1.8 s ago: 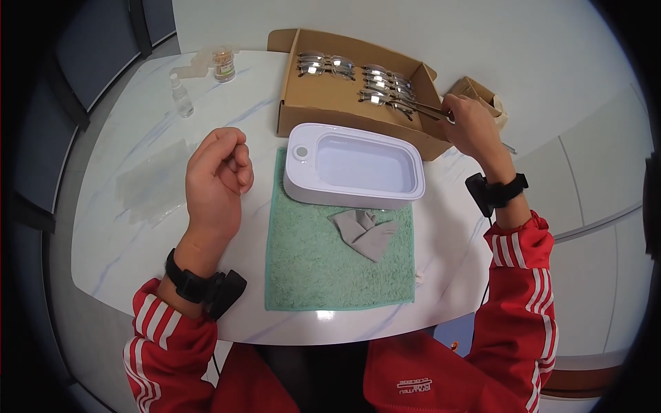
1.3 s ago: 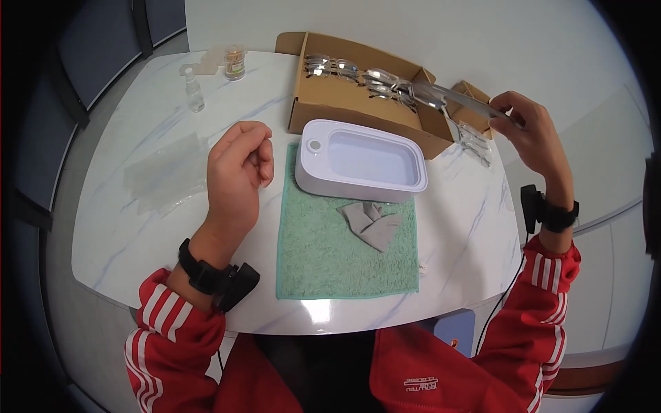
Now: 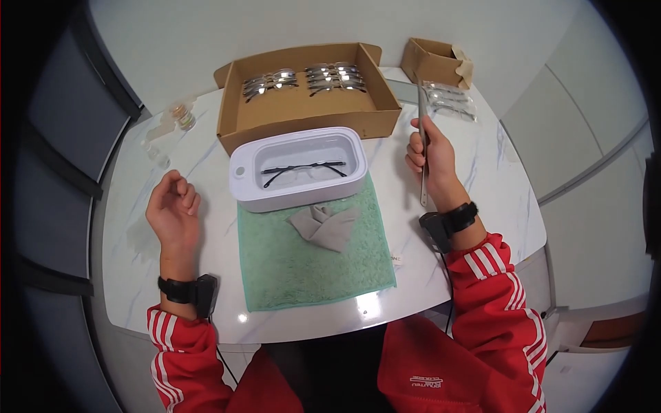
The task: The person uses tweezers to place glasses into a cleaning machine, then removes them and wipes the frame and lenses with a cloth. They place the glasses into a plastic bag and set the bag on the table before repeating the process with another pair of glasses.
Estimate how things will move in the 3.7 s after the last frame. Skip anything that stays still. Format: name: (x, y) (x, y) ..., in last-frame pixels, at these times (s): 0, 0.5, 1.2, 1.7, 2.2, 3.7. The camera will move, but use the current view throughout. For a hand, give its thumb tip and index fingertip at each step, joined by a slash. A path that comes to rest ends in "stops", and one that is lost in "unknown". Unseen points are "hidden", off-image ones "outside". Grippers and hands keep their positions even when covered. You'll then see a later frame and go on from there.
long metal tweezers: (422, 129) (421, 137) (423, 137) (424, 130) (424, 143) (359, 164)
right hand: (430, 118)/(416, 124) (422, 121)/(413, 127) (425, 120)/(405, 120) (431, 122)/(404, 119) (427, 131)/(409, 131) (393, 162)/(379, 140)

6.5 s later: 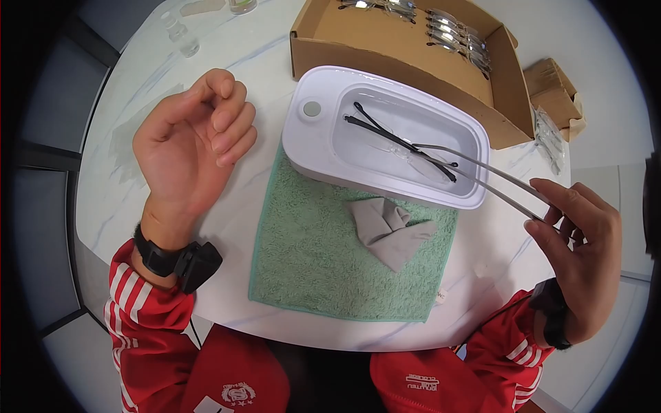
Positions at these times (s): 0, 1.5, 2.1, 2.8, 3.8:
long metal tweezers: (501, 186) hidden (511, 189) (499, 161) (503, 174)
glasses with black temples: (401, 145) hidden (418, 152) (410, 124) (406, 138)
gray cleaning cloth: (390, 231) (370, 280) (352, 296) stops
left hand: (196, 85)/(216, 95) (369, 288)/(375, 274) (276, 132)/(277, 143) (188, 83)/(200, 103) unknown

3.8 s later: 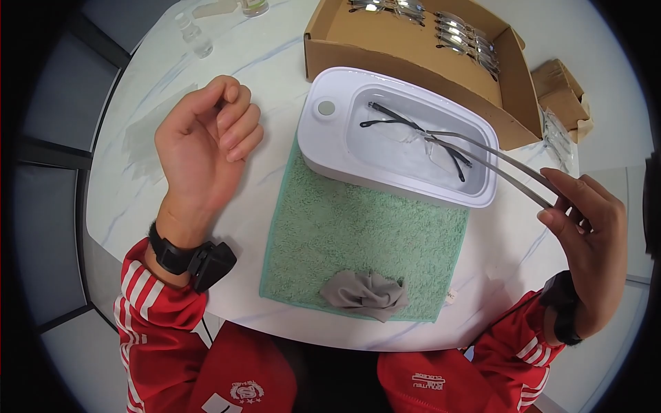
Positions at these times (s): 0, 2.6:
long metal tweezers: (511, 171) (541, 159)
glasses with black temples: (417, 136) (440, 116)
right hand: (545, 215)/(552, 177) (570, 209)/(577, 169)

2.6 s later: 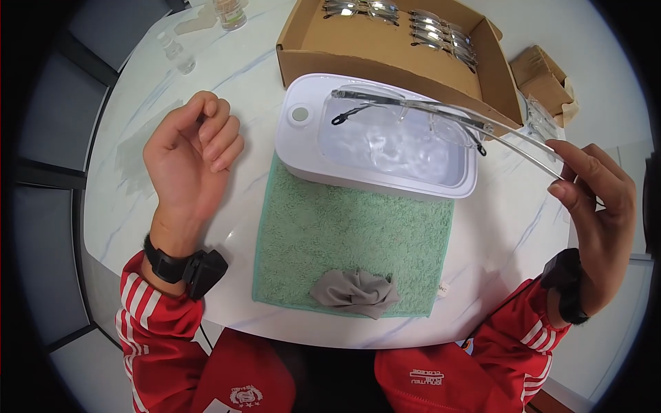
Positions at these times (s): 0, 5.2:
long metal tweezers: (516, 141) (525, 123)
glasses with black temples: (411, 110) (417, 84)
right hand: (552, 188)/(556, 148) (558, 160)/(563, 128)

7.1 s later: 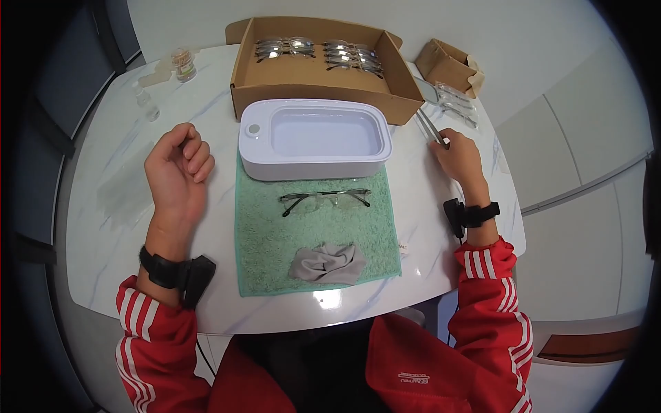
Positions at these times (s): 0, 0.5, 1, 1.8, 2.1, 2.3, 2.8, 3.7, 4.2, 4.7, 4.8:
long metal tweezers: (436, 134) (443, 153) stops
glasses with black temples: (325, 199) (325, 199) (314, 200) (311, 197) (314, 207) (356, 160) (363, 178) (359, 166) (357, 167) (361, 170) (350, 178)
left hand: (183, 126)/(190, 135) (185, 127)/(191, 137) (184, 122)/(191, 133) (308, 187)/(315, 173) (307, 190)/(313, 182) (287, 179)/(291, 179) (247, 135)/(282, 145) (290, 152)/(315, 168) (316, 195)/(321, 165) (294, 172)/(301, 155) (301, 181)/(308, 169)
right hand: (436, 144)/(443, 137) (425, 131)/(430, 127) (344, 205)/(347, 199) (345, 177)/(336, 182) (346, 185)/(338, 188) (385, 143)/(370, 143) (399, 158)/(382, 164) (387, 146)/(376, 159) (370, 141)/(356, 152) (372, 149)/(361, 155) (362, 159)/(353, 164)

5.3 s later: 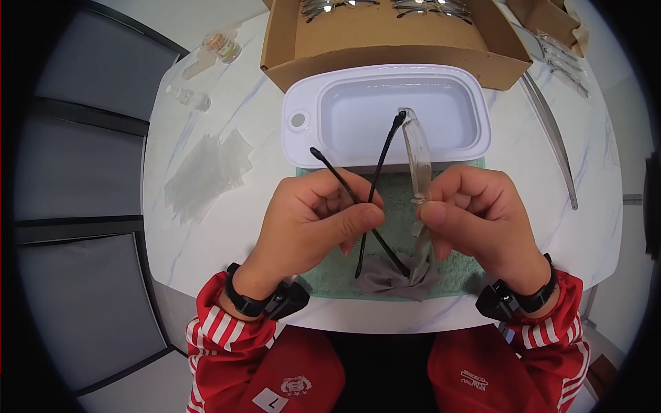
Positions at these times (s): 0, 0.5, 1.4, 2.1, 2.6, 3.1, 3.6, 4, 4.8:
glasses with black temples: (418, 199) (404, 213) (306, 132) (385, 210) (386, 220) (362, 198) (359, 205) (370, 205) (374, 219)
gray cleaning cloth: (397, 275) (397, 275) (382, 279) (409, 250) (414, 244) (424, 224) (402, 231) (410, 241) (396, 241)
left hand: (376, 211)/(376, 204) (386, 217)/(393, 220) (279, 191)/(313, 191) (362, 217)/(367, 217) (381, 215)/(385, 221) (353, 187)/(365, 194) (354, 187)/(362, 202) (363, 206)/(366, 214) (367, 209)/(359, 221)
right hand: (431, 213)/(423, 212) (424, 222)/(417, 218) (397, 284)/(399, 279) (434, 244)/(432, 238) (418, 247)/(427, 240) (446, 228)/(453, 221) (418, 251)/(411, 246) (410, 256)/(428, 237) (402, 261)/(424, 236)

